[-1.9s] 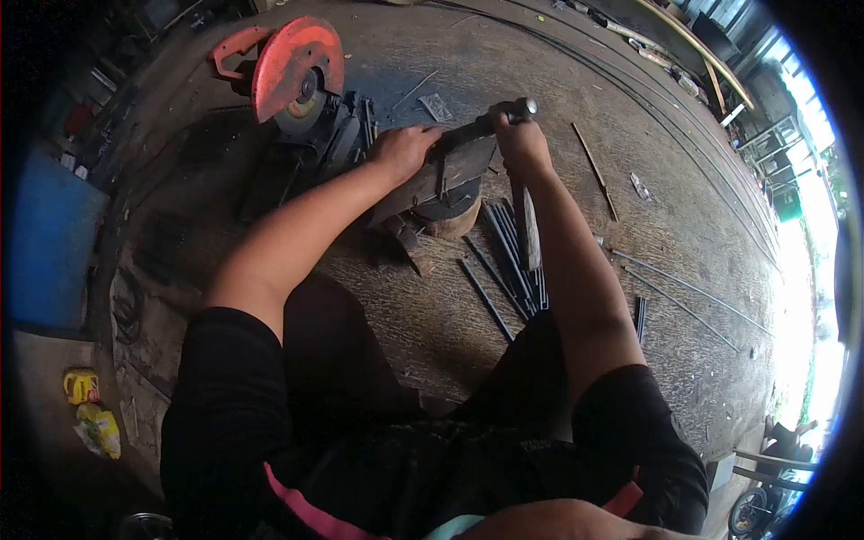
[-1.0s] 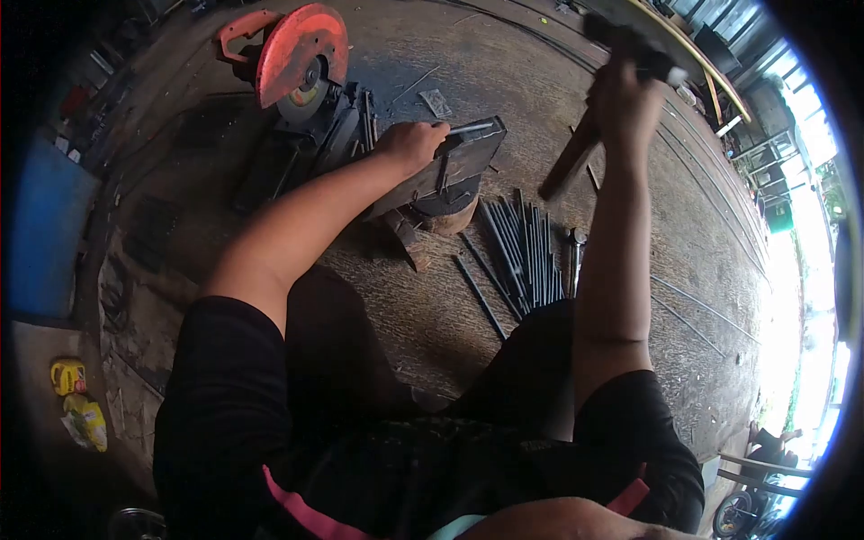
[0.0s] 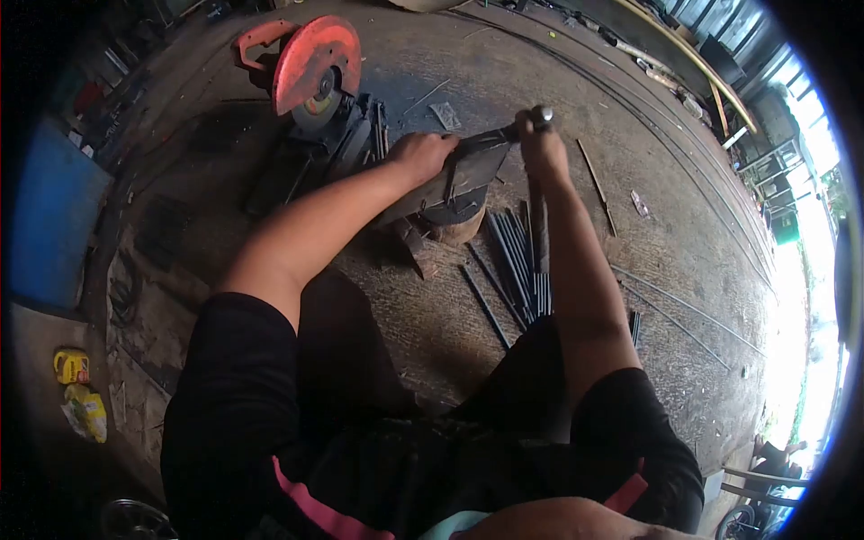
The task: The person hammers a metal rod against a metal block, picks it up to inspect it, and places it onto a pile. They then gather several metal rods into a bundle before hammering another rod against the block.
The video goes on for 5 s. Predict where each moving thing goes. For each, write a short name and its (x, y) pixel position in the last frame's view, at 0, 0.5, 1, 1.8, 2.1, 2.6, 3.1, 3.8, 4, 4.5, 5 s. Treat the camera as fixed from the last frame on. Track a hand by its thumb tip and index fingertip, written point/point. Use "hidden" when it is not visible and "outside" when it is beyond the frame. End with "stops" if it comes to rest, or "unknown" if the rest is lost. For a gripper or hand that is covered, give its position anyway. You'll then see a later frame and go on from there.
ball-peen hammer with wooden handle: (537, 182) (527, 186) (544, 130) (525, 177) (562, 127) (530, 168) (521, 183) (531, 189) (532, 188) (531, 186) (546, 156)
right hand: (519, 119)/(529, 123) (510, 127)/(518, 127) (540, 65)/(545, 70) (498, 119)/(510, 111) (565, 55)/(564, 65) (502, 107)/(514, 110) (495, 135)/(507, 137) (506, 130)/(514, 135) (507, 139)/(518, 143) (503, 142)/(514, 142) (554, 82)/(541, 101)

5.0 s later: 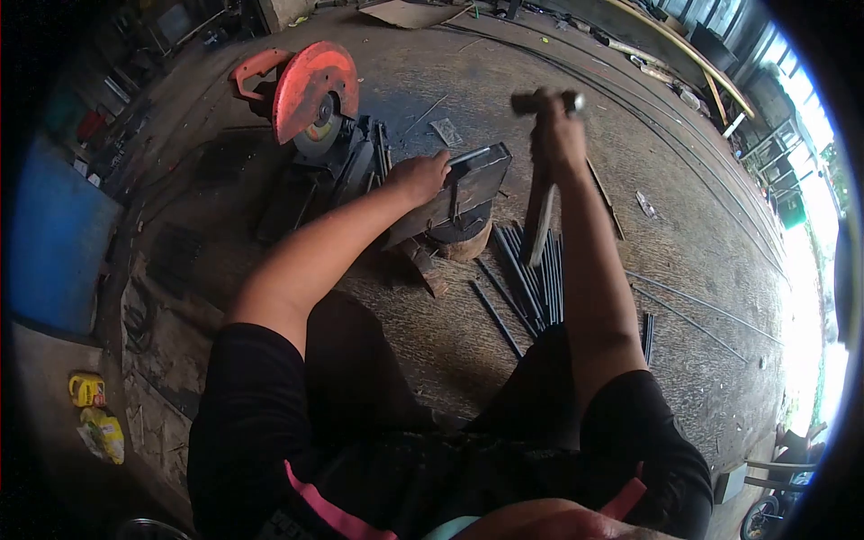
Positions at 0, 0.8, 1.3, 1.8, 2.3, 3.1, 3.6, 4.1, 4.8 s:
ball-peen hammer with wooden handle: (544, 169) (562, 150) (544, 175) (528, 183) (522, 184) (545, 177) (538, 196) (539, 177) (527, 195)
left hand: (447, 168)/(441, 160) (454, 168)/(451, 159) (454, 175)/(450, 167) (458, 168)/(446, 174) (462, 164)/(447, 176) (462, 167)/(446, 168) stops
right hand: (545, 93)/(535, 113) (574, 63)/(561, 83) (526, 102)/(531, 114) (501, 132)/(510, 143) (492, 134)/(508, 138) (525, 106)/(532, 113) (512, 142)/(523, 152) (519, 122)/(532, 127) (499, 135)/(516, 145)

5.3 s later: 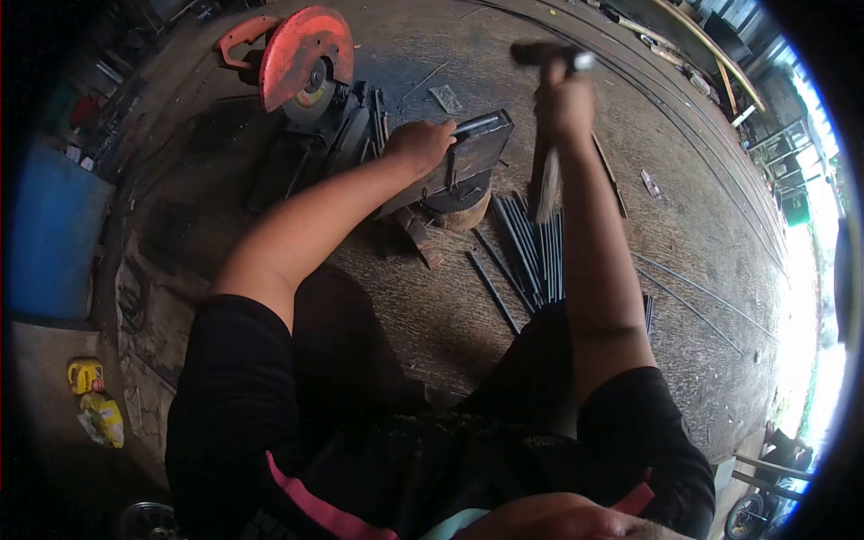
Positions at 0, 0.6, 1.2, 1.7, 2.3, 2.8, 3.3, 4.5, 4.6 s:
ball-peen hammer with wooden handle: (548, 128) (552, 117) (556, 109) (537, 163) (497, 168) (519, 149) (551, 150) (493, 165) (515, 165)
right hand: (541, 54)/(540, 81) (556, 39)/(547, 60) (565, 33)/(555, 54) (517, 96)/(524, 124) (463, 88)/(462, 135) (524, 64)/(506, 93) (566, 63)/(539, 93) (471, 108)/(463, 124) (510, 97)/(496, 111)

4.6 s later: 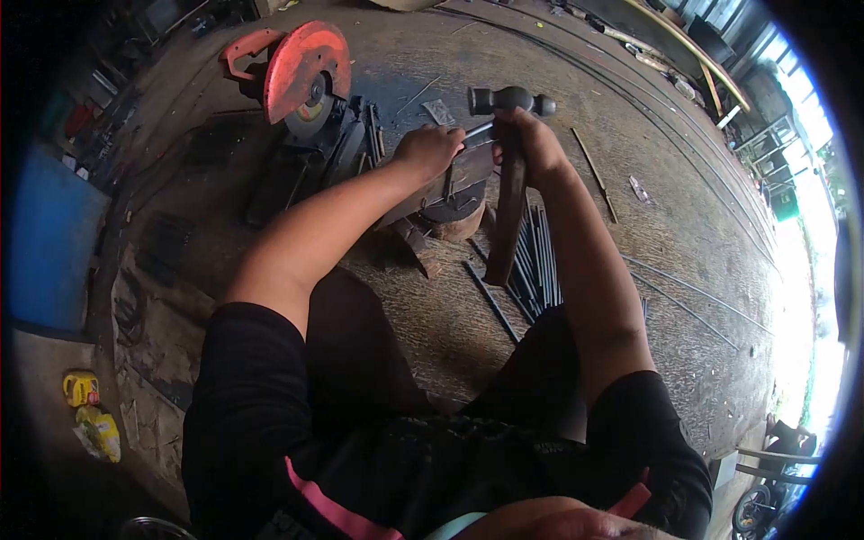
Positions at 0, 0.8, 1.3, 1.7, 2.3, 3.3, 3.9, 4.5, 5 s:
ball-peen hammer with wooden handle: (512, 173) (541, 209) (541, 172) (523, 162) (535, 145) (532, 169) (535, 154) (540, 153) (524, 163)
short steel rod: (437, 146) (435, 155) (422, 156) (428, 150) (432, 149) (433, 148) (425, 149) (431, 145) (419, 146)
left hand: (462, 148)/(453, 139) (454, 146)/(447, 145) (445, 146)/(439, 152) (452, 140)/(435, 165) (459, 133)/(438, 156) (460, 134)/(443, 145) (449, 145)/(433, 147) (453, 142)/(441, 141) (441, 145)/(429, 142)
right hand: (506, 110)/(493, 123) (534, 120)/(535, 147) (511, 109)/(514, 126) (491, 104)/(497, 113) (509, 92)/(514, 104) (508, 102)/(516, 104) (515, 93)/(521, 96) (517, 94)/(525, 94) (492, 107)/(505, 107)

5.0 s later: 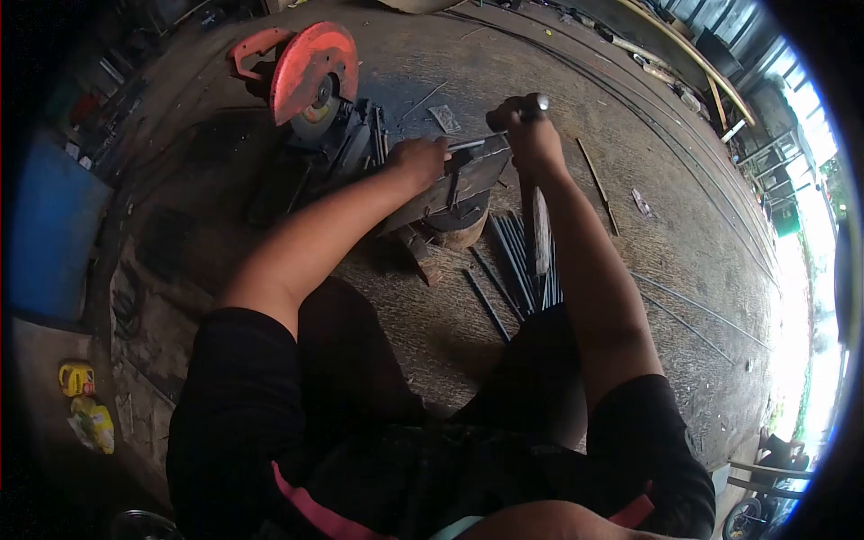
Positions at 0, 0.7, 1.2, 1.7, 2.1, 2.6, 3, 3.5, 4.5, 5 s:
ball-peen hammer with wooden handle: (531, 178) (550, 158) (532, 196) (488, 278) (466, 299) (461, 348) stops
short steel rod: (425, 155) (428, 156) (425, 160) (420, 164) (418, 174) (428, 138) (459, 186) (451, 213) (457, 203) (513, 171)
left hand: (447, 155)/(436, 151) (453, 156)/(439, 154) (444, 158)/(435, 153) (443, 150)/(435, 167) (444, 133)/(445, 155) (420, 63)/(427, 81) (438, 82)/(474, 95) (434, 81)/(469, 90) (406, 65)/(433, 84) (468, 133)/(480, 143)
right hand: (501, 119)/(513, 119) (535, 91)/(537, 87) (496, 140)/(503, 149) (472, 305)/(478, 296) (475, 310)/(476, 303) (463, 169)/(452, 188) (457, 267)/(454, 251) (448, 280)/(440, 265) (462, 255)/(471, 227) (516, 181)/(496, 193)

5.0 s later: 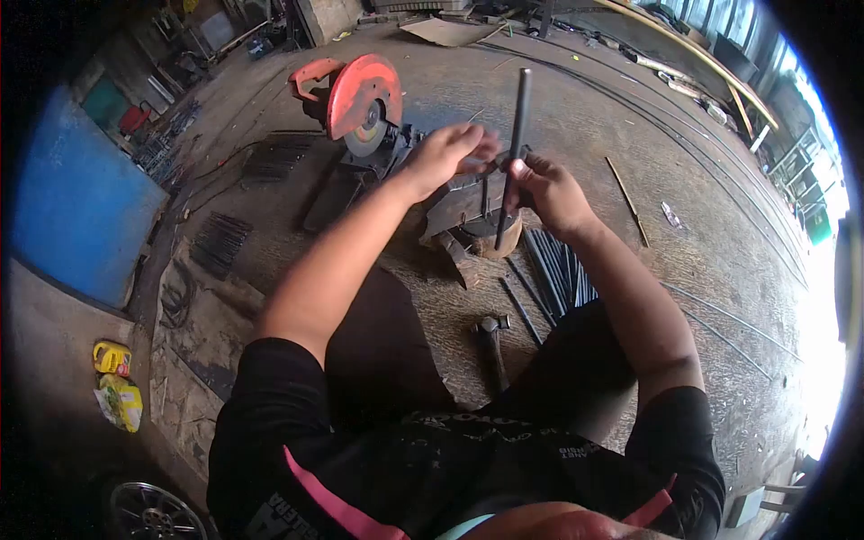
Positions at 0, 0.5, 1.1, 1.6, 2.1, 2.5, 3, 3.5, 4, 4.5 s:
short steel rod: (514, 155) (477, 178) (471, 180) (514, 106) (700, 264) (666, 341) (661, 359) (670, 357) (674, 361) (681, 363)
left hand: (479, 130)/(491, 140) (475, 99)/(478, 107) (436, 89)/(461, 97) (470, 31)/(482, 36) (691, 202)/(679, 219) (669, 315)/(664, 310) (645, 351)/(648, 344) (659, 359)/(665, 352) stops
right hand: (515, 161)/(504, 175) (474, 226)/(470, 218) (483, 225)/(466, 211) (545, 194)/(545, 178) (701, 323)/(706, 311) (659, 368)/(662, 366) (658, 367)/(660, 370) (667, 366)/(674, 366) (670, 367)/(682, 367) (680, 370)/(691, 367)

